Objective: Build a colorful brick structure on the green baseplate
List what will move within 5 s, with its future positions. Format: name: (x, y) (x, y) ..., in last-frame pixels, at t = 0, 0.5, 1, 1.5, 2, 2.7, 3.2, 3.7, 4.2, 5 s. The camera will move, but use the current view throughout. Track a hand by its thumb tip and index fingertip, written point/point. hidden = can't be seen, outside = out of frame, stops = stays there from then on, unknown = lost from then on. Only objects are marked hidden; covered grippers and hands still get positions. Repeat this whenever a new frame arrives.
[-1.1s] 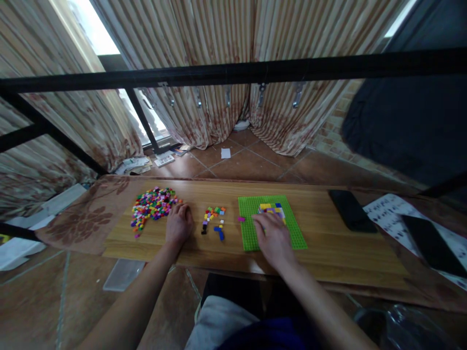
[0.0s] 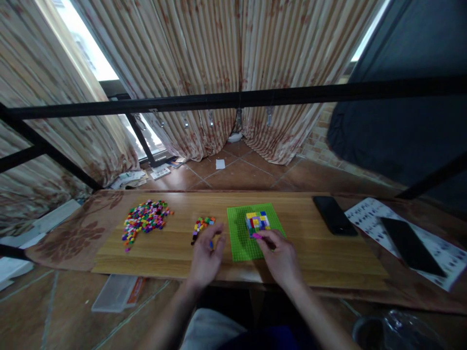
pink brick: (256, 235) (251, 223) (251, 223) (250, 220) hidden hidden (251, 220) hidden hidden (248, 225)
left hand: (221, 234)/(222, 224) (245, 236)/(253, 222) (248, 236)/(253, 219) (248, 238)/(251, 219) (251, 241)/(252, 221) (250, 242)/(251, 219) (250, 239)/(253, 217) (253, 240)/(252, 217) (255, 243)/(252, 218) (236, 262)/(241, 244)
right hand: (260, 236)/(255, 235) (254, 224)/(250, 224) (262, 227)/(260, 223) (253, 224)/(251, 221) (254, 224)/(249, 221) (256, 222)/(250, 220) (257, 216)/(253, 218) (253, 212)/(260, 203) (251, 213)/(258, 205) (263, 242)/(264, 232)

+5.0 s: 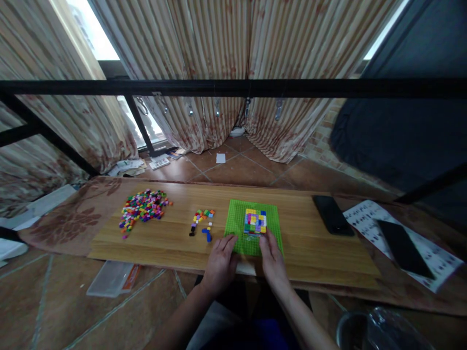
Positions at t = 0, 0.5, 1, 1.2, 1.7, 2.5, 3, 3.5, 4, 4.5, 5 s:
blue brick: (209, 237) (209, 237) (209, 237) (209, 238) (214, 234) (241, 216) (243, 217) stops
left hand: (234, 255)/(240, 238) (231, 259)/(237, 245) (203, 243)/(204, 234) (210, 242)/(211, 234) (212, 238)/(218, 233) (241, 219)/(246, 218) (244, 218)/(245, 223) (242, 213)/(242, 223) (245, 214)/(244, 219) (245, 215)/(244, 218) (215, 229)/(217, 228)
right hand: (262, 237)/(262, 227) (273, 240)/(272, 228) (272, 241)/(272, 232) stops

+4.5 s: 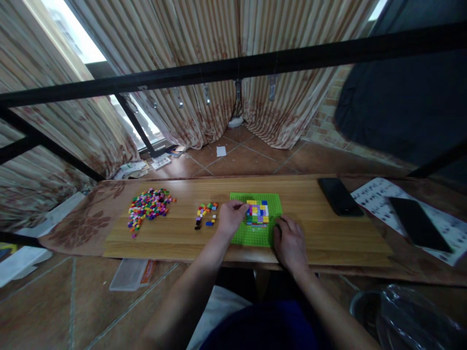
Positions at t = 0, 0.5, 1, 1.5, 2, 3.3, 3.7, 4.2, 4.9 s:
left hand: (248, 205)/(247, 208) (219, 221)/(221, 220) (205, 230)/(208, 223) (208, 229)/(212, 228) (205, 230)/(210, 225) (246, 216)/(250, 216) (253, 215)/(256, 214) (253, 214)/(256, 216) (251, 224)/(256, 213)

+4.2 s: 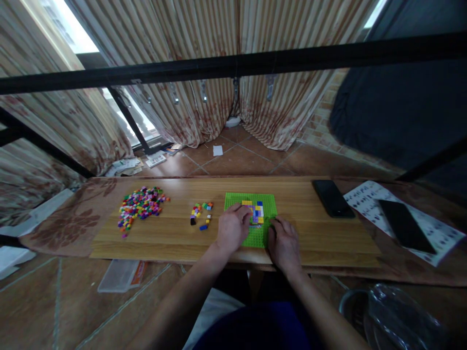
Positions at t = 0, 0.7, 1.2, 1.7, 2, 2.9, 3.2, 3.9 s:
small yellow brick: hidden hidden hidden hidden hidden hidden (207, 214) (240, 213)
left hand: (249, 215)/(251, 216) (246, 225)/(252, 214) (240, 233)/(245, 214) (199, 235)/(200, 224) (192, 231)/(194, 222) (198, 219)/(201, 216) (210, 218)/(214, 216) (239, 218)/(240, 210)

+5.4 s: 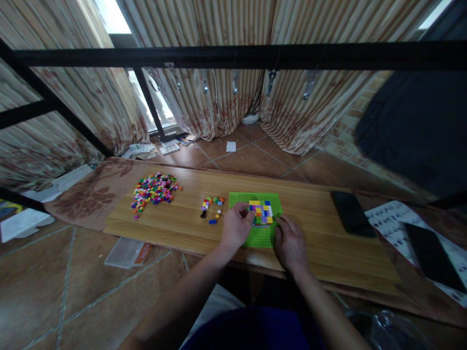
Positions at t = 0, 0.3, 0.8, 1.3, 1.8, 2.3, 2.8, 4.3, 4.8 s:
small black brick: (203, 216) (203, 216) (203, 216) (203, 216) (203, 216) (202, 216) (206, 217) hidden (253, 215)
left hand: (253, 212)/(251, 208) (252, 212)/(251, 207) (252, 212)/(251, 206) (245, 208)/(246, 208) (205, 226)/(205, 221) (204, 219)/(203, 213) (209, 218)/(211, 218) (254, 216)/(258, 218) (252, 213)/(252, 214)

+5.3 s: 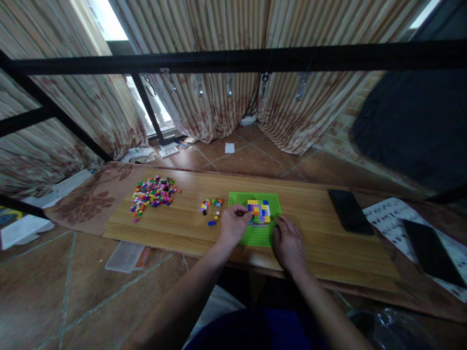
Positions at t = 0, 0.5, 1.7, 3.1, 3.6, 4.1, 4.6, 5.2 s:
small black brick: (204, 213) (204, 213) (208, 221) (251, 217) stops
left hand: (250, 214)/(249, 213) (232, 220)/(234, 221) (214, 222)/(215, 222) (250, 220)/(255, 220) (249, 223)/(256, 220) (238, 227)/(244, 215) (209, 228)/(212, 222) (211, 224)/(214, 224)

